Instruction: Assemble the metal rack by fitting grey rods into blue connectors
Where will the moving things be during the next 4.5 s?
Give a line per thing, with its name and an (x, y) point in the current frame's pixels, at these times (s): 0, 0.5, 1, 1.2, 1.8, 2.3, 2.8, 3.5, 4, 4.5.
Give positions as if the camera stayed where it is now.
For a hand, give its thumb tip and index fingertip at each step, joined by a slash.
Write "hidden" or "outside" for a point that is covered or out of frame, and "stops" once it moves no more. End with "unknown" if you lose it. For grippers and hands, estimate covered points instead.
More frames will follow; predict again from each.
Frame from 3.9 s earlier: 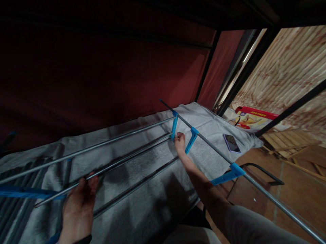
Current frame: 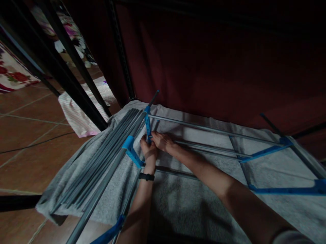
left hand: (153, 142)/(147, 136) (153, 138)/(152, 134) (153, 138)/(152, 132) (153, 136)/(152, 133) (150, 138)/(150, 132) (151, 139)/(151, 132) stops

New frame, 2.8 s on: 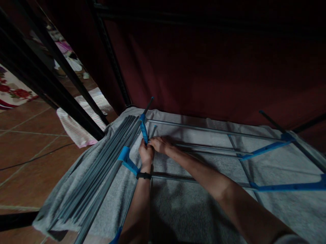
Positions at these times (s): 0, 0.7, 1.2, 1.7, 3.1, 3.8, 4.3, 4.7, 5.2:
right hand: (149, 145)/(149, 147) (150, 144)/(150, 145) (150, 144)/(149, 147) (150, 145)/(150, 147) (151, 144)/(150, 145) (150, 143)/(150, 145) (153, 147)/(151, 146) (165, 129)/(160, 126) (159, 128)/(158, 126)

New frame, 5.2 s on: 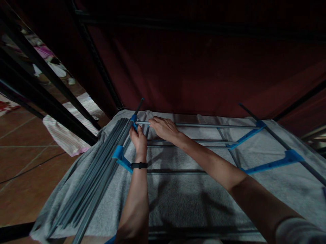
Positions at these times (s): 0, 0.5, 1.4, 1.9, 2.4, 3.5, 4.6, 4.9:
grey metal rod: (195, 125) (196, 126) (195, 126) (197, 128) (190, 130) (190, 128) (192, 124) (192, 123)
metal rack frame with blue connectors: (183, 170) (184, 171) (185, 171) (186, 169) (193, 170) hidden (191, 168) (191, 167)
left hand: (139, 126)/(136, 122) (139, 127)/(134, 122) (140, 127)/(136, 122) (141, 126)/(135, 121) (164, 151)/(159, 137) (210, 134)/(215, 133) (211, 128)/(219, 123) (211, 127)/(220, 123)
right hand: (150, 127)/(149, 126) (150, 127)/(150, 127) (150, 127)/(151, 127) (162, 126)/(155, 125) (192, 133)/(184, 128) unknown

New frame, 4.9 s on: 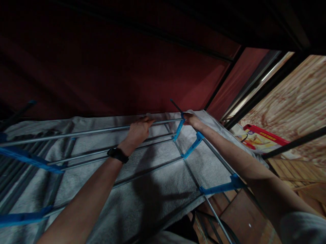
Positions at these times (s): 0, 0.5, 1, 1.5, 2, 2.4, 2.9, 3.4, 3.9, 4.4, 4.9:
metal rack frame with blue connectors: (132, 175) (132, 175) (133, 177) (128, 180) (127, 179) (131, 178) (133, 175) stops
left hand: (146, 128)/(155, 121) (146, 127)/(155, 122) (149, 128)/(156, 122) (69, 178)/(59, 170) (58, 167)/(49, 161) (57, 166)/(54, 164) (57, 160)/(60, 157) (57, 158)/(60, 158) (58, 159)/(60, 158) (63, 164)/(44, 165) (106, 144)/(114, 139)
right hand: (179, 118)/(179, 117) (180, 117)/(179, 117) (180, 116)/(180, 117) (182, 118)/(184, 112) (151, 147)/(144, 144) (144, 145)/(144, 144) (141, 144)/(145, 143) (142, 144)/(146, 143) (142, 143)/(146, 142) (146, 166)/(144, 162) (148, 168)/(147, 168)

